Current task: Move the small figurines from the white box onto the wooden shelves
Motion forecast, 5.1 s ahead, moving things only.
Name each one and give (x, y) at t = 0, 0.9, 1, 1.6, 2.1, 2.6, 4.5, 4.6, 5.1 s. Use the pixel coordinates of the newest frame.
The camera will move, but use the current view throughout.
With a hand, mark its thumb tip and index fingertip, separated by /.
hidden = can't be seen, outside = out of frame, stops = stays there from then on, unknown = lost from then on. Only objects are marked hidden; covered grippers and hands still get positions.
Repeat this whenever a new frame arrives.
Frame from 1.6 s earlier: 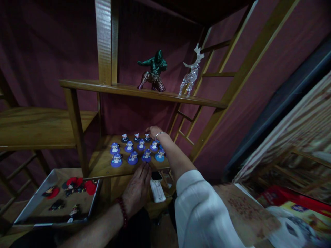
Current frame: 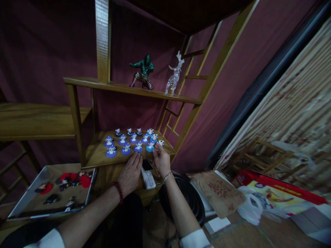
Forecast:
right hand: (155, 151)/(155, 144) (151, 147)/(153, 141) (151, 147)/(152, 142) (151, 147)/(151, 143) (154, 148)/(154, 142) (153, 162)/(151, 158) (69, 211)/(63, 203) (69, 212)/(63, 204) (68, 217)/(64, 208)

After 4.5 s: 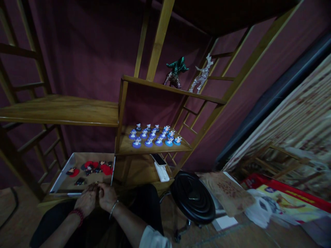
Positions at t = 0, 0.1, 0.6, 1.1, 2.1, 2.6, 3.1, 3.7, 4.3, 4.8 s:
right hand: (101, 192)/(95, 185) (101, 193)/(95, 187) (100, 197)/(95, 190) (113, 192)/(108, 186) (185, 137)/(181, 135) (177, 133)/(172, 130) (174, 135)/(170, 131) (176, 135)/(172, 132) (173, 132)/(170, 128) (170, 130)/(165, 127)

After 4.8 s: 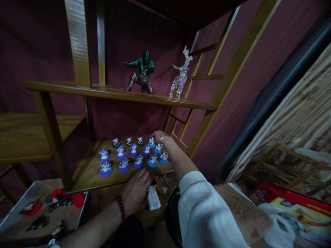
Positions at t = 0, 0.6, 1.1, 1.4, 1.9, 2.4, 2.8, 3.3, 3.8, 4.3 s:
left hand: (145, 191)/(155, 176) (146, 191)/(156, 176) (146, 192)/(155, 176) (146, 189)/(155, 176) (146, 189)/(155, 176) (145, 189)/(155, 176) (145, 189)/(155, 176) (145, 190)/(156, 177) (142, 198)/(152, 180) (114, 218)/(125, 204)
right hand: (155, 143)/(150, 138) (156, 142)/(152, 138) (156, 140)/(153, 135) (162, 135)/(159, 132) (164, 161)/(162, 152) (164, 159)/(162, 154) (165, 159)/(162, 154) (165, 159)/(162, 152) (174, 165)/(173, 158) (121, 222)/(118, 205)

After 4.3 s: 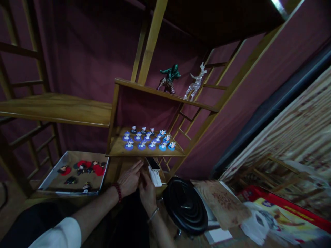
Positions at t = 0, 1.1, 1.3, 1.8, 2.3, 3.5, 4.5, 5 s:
small black figurine: (86, 187) (86, 187) (86, 187) (86, 187) (86, 181) (88, 175) stops
left hand: (137, 178)/(143, 171) (81, 185)/(84, 182) (77, 183)/(80, 181) (80, 183)/(83, 184) (82, 182)/(85, 180) (83, 176)/(86, 171) (81, 177)/(85, 172) (80, 177)/(84, 174)
right hand: (141, 181)/(139, 171) (89, 185)/(85, 179) (91, 183)/(87, 178) (88, 185)/(84, 183) (88, 181)/(83, 180) (91, 172)/(88, 168) (92, 171)/(90, 166) (93, 172)/(91, 170)

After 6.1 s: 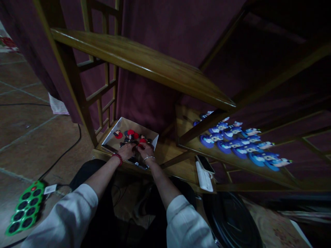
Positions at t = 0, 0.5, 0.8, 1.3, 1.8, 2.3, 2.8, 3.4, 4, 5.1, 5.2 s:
left hand: (135, 151)/(137, 149) (134, 150)/(135, 151) (135, 151)/(136, 151) (133, 154)/(138, 153) (130, 152)/(134, 151) (131, 156)/(132, 154) (130, 155)/(133, 152) stops
right hand: (137, 147)/(139, 144) (141, 152)/(139, 148) (141, 154)/(138, 149) (139, 154)/(140, 145) (140, 153)/(138, 150) (140, 154)/(138, 148) unknown

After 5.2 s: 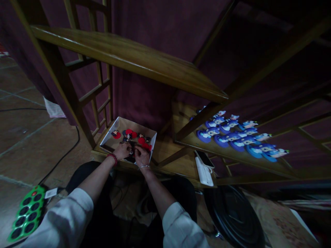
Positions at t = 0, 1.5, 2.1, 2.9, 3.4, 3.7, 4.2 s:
right hand: (137, 150)/(134, 147) (139, 149)/(141, 145) (138, 147)/(140, 143) (137, 148)/(138, 148) (137, 147)/(138, 147) (137, 150)/(139, 146) (138, 147)/(139, 144)

